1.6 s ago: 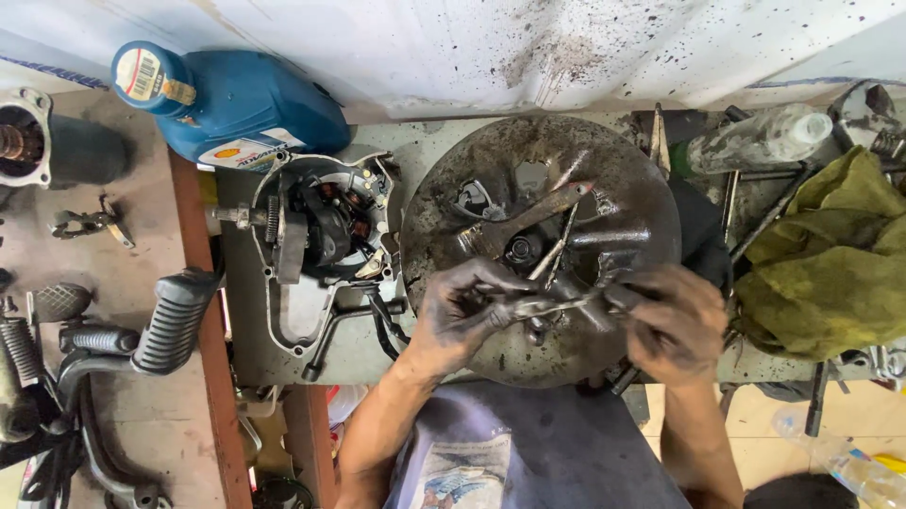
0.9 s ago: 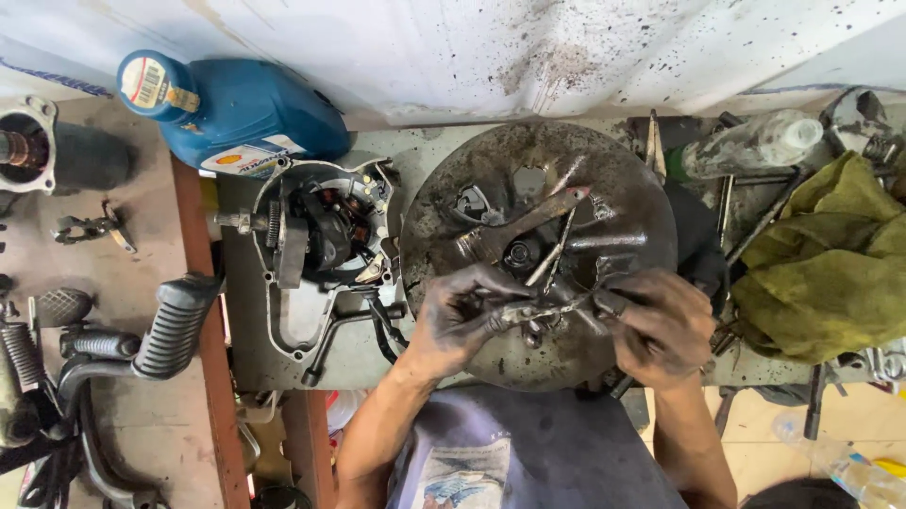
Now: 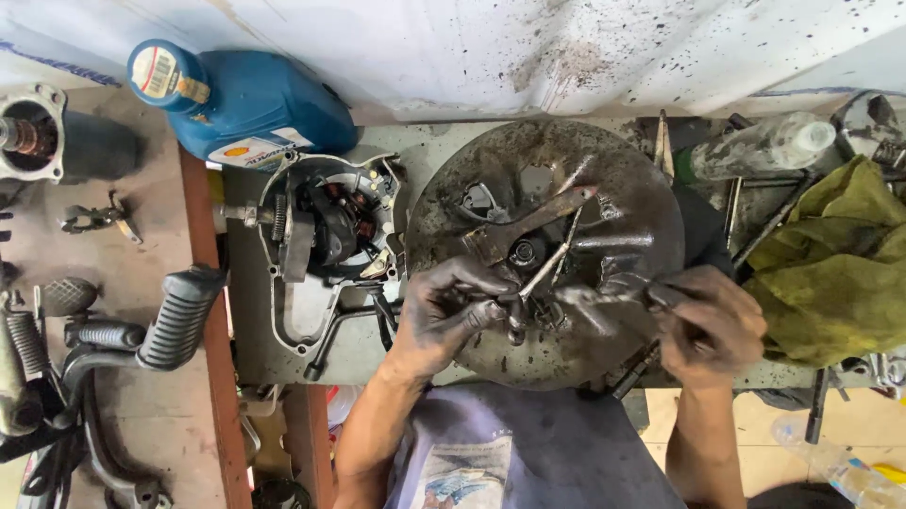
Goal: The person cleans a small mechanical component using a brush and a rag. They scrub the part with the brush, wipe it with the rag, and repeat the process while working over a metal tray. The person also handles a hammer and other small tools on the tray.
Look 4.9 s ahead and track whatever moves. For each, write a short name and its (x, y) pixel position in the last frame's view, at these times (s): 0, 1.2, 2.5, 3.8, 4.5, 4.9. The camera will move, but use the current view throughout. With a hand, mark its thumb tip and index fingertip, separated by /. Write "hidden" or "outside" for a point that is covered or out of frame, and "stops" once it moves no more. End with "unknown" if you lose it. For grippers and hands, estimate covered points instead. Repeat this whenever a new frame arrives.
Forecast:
small greasy metal component: (606, 297) (604, 304) (562, 284) (571, 304) (561, 307) (573, 309)
left hand: (503, 309)/(503, 291) (505, 312)/(507, 291) (509, 288)/(493, 281) (503, 310)/(466, 222) (526, 321)/(472, 198) (519, 315)/(460, 197)
right hand: (654, 308)/(662, 305) (658, 306)/(663, 302) (613, 303)/(622, 295) (630, 325)/(643, 319) (610, 324)/(621, 316) (637, 324)/(647, 316)

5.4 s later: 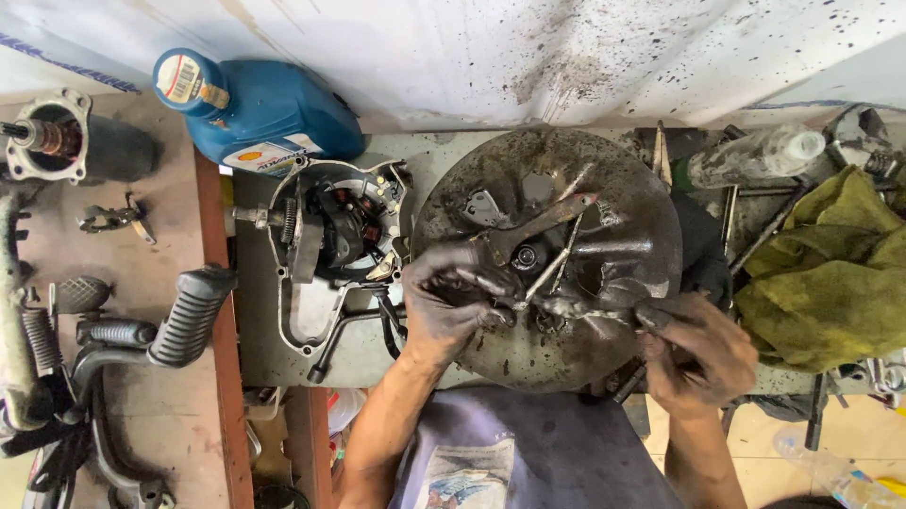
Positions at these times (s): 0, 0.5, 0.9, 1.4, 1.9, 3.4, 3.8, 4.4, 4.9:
small greasy metal component: (590, 310) (572, 305) (551, 308) (564, 292) (582, 295) (557, 310) (559, 310) (588, 279) (592, 317)
left hand: (500, 317)/(474, 250) (493, 310)/(500, 287) (497, 317)/(487, 277) (485, 311)/(468, 252) (495, 307)/(472, 242) (506, 311)/(467, 234) (503, 319)/(463, 238) (486, 315)/(486, 286) (538, 308)/(520, 276)
right hand: (643, 323)/(650, 314) (622, 322)/(635, 313) (602, 329)/(617, 325) (610, 326)/(618, 322) (622, 325)/(635, 318) (617, 331)/(633, 331) (618, 334)/(633, 326) (623, 311)/(632, 291) (572, 314)/(589, 300)

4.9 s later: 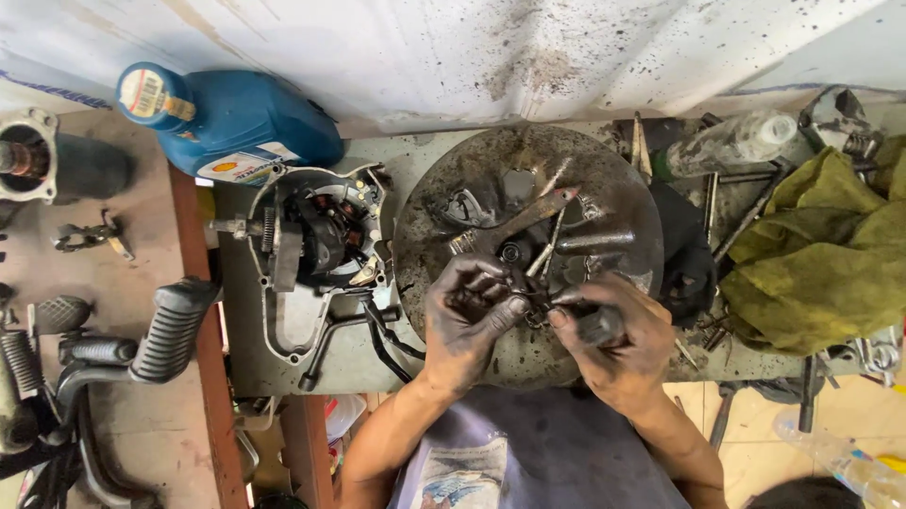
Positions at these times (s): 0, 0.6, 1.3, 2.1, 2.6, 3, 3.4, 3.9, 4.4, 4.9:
small greasy metal component: (578, 312) (696, 353) (762, 355) (663, 266) (657, 266) (659, 266) (662, 264) (664, 268) (661, 268) (657, 268)
flat paintbrush with red-tipped handle: (512, 225) (512, 225) (512, 225) (512, 225) (537, 203) (551, 209) stops
thick shiny metal shaft: (539, 262) (539, 262) (539, 262) (539, 262) (539, 262) (540, 265) (556, 283) stops
left hand: (523, 306)/(504, 275) (556, 322)/(545, 276) (607, 390)/(667, 345) (455, 298)/(477, 238) (454, 250)/(481, 207) (479, 333)/(504, 305) (466, 322)/(494, 289) (446, 326)/(455, 306) (454, 364)/(478, 313) (449, 341)/(470, 284)
right hand: (557, 311)/(574, 296) (635, 338)/(643, 331) (739, 367)/(753, 366) (647, 258)/(664, 255) (638, 259)/(656, 257) stops

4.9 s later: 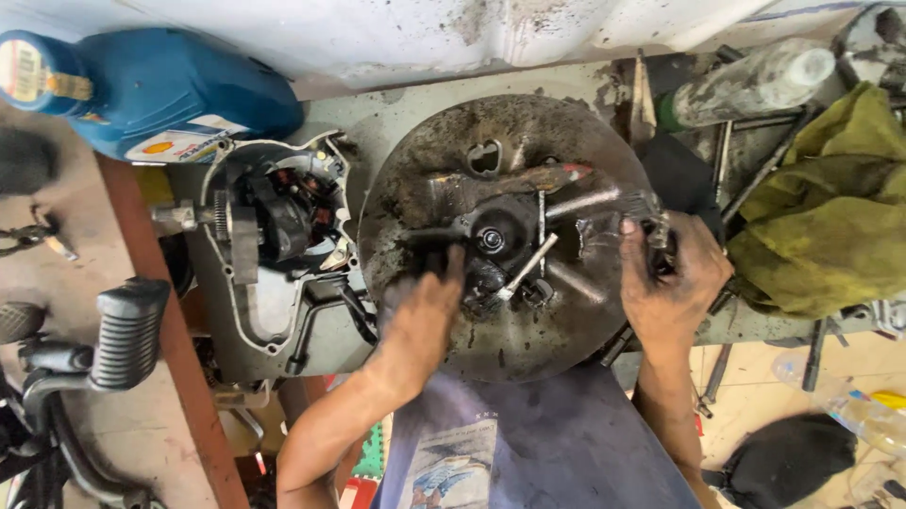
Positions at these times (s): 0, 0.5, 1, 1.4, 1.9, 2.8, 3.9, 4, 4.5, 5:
small greasy metal component: (654, 229) (654, 231) (581, 316) (590, 310) (552, 294) (555, 289) (597, 240) (597, 240) (595, 247) (590, 243)
left hand: (434, 313)/(452, 253) (485, 290)/(499, 257) (524, 309)/(509, 290) (524, 324)/(514, 298) (508, 327)/(514, 279) (482, 311)/(479, 278) (480, 170)/(522, 142) (484, 175)/(519, 143) (470, 171)/(513, 137) (503, 266)/(514, 218)
right hand: (630, 219)/(652, 223) (638, 230)/(656, 228) (544, 309)/(561, 277) (549, 303)/(549, 283) (539, 304)/(534, 289) (608, 286)/(618, 261) (630, 251)/(633, 236) (632, 254)/(633, 237) (634, 255)/(631, 241) (611, 269)/(617, 234)

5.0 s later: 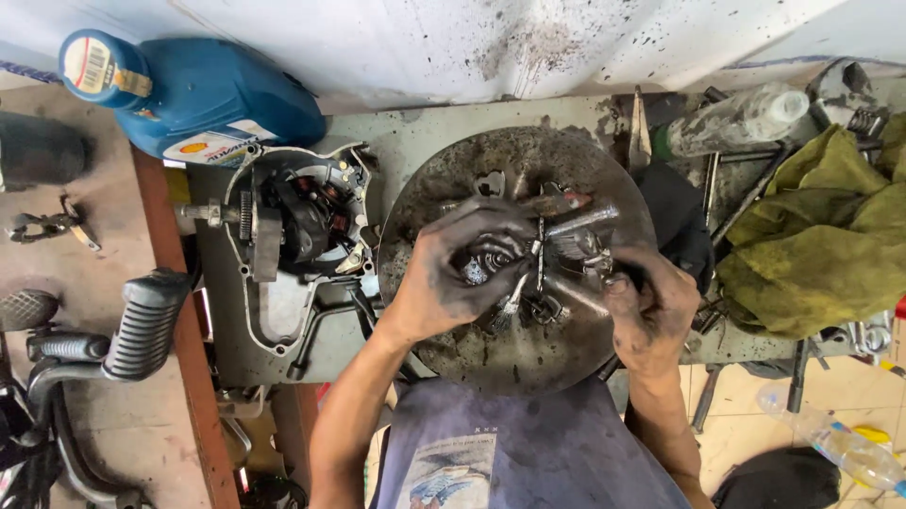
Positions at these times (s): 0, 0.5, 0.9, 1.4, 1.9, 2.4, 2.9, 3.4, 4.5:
small greasy metal component: (590, 259) (561, 281) (598, 255) (676, 251) (612, 265) (617, 278) (626, 289) (774, 333) (648, 270)
flat paintbrush with red-tipped handle: (549, 204) (549, 204) (549, 204) (549, 204) (549, 204) (549, 204) (549, 204) (549, 204) (587, 195)
left hand: (512, 275)/(526, 231) (505, 301)/(507, 258) (496, 287)/(497, 257) (452, 244)/(448, 222) (549, 305)/(542, 229) (549, 328)/(554, 278) (551, 326)/(569, 282) (608, 391)/(681, 378) (461, 272)/(504, 209)
right hand: (611, 283)/(614, 252) (607, 286)/(614, 261) (628, 278)/(641, 261) (704, 277)/(684, 260) (645, 279)/(644, 265) (632, 304)/(628, 273) (592, 307)/(603, 293) (733, 341)/(741, 345) (639, 270)/(657, 258)

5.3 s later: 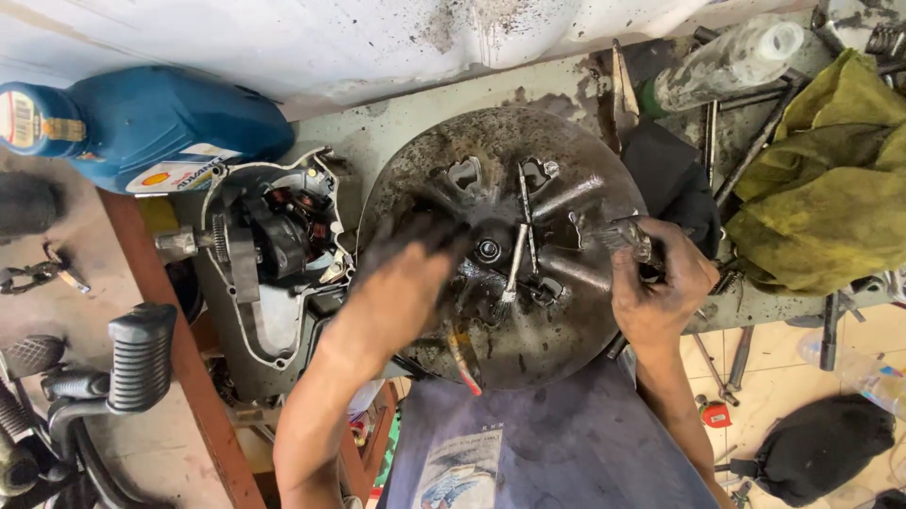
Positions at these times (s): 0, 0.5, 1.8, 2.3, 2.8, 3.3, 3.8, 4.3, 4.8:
flat paintbrush with red-tipped handle: (450, 332) (456, 321) (456, 321) (456, 321) (456, 321) (456, 321) (445, 306) (437, 272) (437, 272)
thick shiny metal shaft: (515, 260) (515, 260) hidden hidden (518, 289) (524, 259) (529, 229) (491, 195) (491, 195)
thin dark metal rod: (527, 218) (527, 218) (509, 206) (520, 205) (535, 195) (527, 275) (514, 216) stops
left hand: (431, 283)/(462, 247) (457, 257)/(475, 215) (520, 283)/(566, 240) (507, 297)/(538, 281) (505, 283)/(538, 216) (487, 267)/(526, 240) (486, 237)/(516, 224) (513, 306)/(534, 305) (491, 308)/(525, 303)

